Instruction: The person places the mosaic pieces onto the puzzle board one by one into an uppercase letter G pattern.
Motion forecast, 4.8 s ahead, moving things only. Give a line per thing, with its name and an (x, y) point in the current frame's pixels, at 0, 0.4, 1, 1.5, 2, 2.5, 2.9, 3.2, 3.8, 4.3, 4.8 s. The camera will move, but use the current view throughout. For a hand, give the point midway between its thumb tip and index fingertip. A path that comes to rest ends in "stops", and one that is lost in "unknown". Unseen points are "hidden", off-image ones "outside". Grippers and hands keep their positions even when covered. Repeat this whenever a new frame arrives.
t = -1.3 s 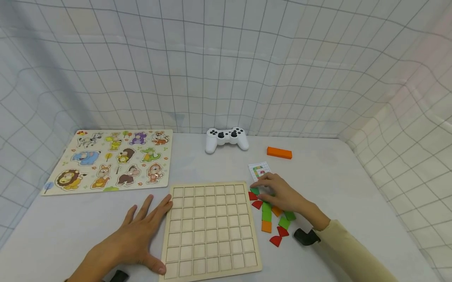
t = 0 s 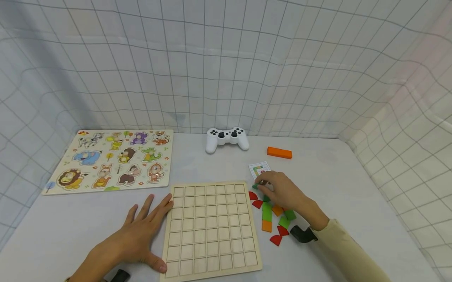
dark green quarter-circle tile: (255, 186) (246, 190) (230, 193) (223, 197) stops
right hand: (249, 188) (239, 191) (224, 193) (216, 197) (214, 196) (214, 199) (214, 200) (218, 199) (243, 195) (265, 207) (270, 210)

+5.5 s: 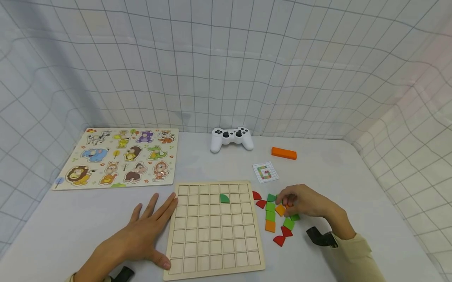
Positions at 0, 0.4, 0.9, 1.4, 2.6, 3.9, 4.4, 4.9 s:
orange square tile: (280, 210) (279, 209) (277, 203) (264, 200) (220, 196) (215, 199) stops
right hand: (273, 210) (273, 211) (271, 205) (257, 201) (212, 197) (208, 201) (207, 200) (217, 197)

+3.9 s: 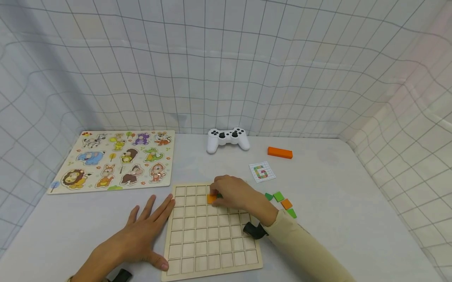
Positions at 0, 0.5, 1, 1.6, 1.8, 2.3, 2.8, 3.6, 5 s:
light green square tile: (278, 197) (278, 197) (278, 197) (278, 197) (278, 197) (278, 197) (278, 197) (278, 196) (264, 191)
right hand: (205, 201) (204, 201) (214, 197) (236, 196) (247, 196) (269, 196) (269, 197) (269, 198) (255, 195)

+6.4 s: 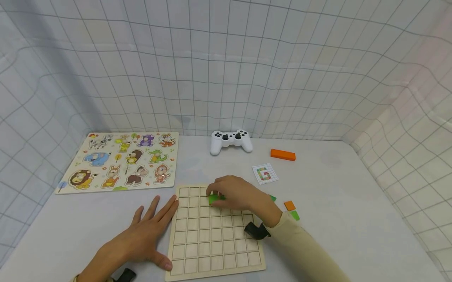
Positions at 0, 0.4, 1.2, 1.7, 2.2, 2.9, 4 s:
light green square tile: (214, 200) (205, 199) stops
right hand: (203, 201) (195, 200) (195, 203) (195, 203) (196, 203) (234, 196) (263, 198)

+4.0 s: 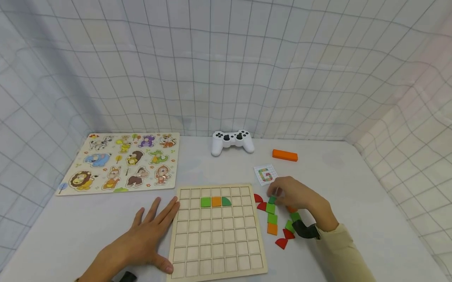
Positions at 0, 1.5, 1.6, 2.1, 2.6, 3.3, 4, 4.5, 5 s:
dark green quarter-circle tile: (272, 200) (253, 189) (251, 189) (230, 193) (209, 196) (194, 201) stops
right hand: (265, 200) (245, 190) (242, 191) (223, 193) (203, 194) (187, 200) (187, 204) (188, 202) (211, 198)

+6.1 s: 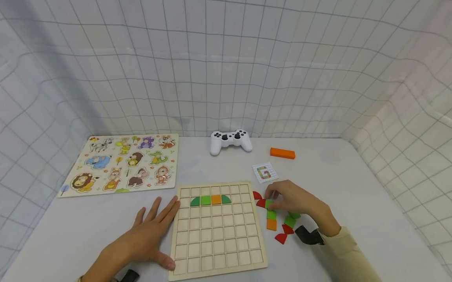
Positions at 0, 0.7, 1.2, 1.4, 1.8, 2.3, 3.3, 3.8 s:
light green square tile: (269, 204) (270, 204) (269, 205) (268, 204) (261, 203) (243, 203) (195, 210) (194, 212)
right hand: (260, 204) (261, 205) (260, 204) (260, 203) (253, 202) (234, 201) (185, 209) (186, 211)

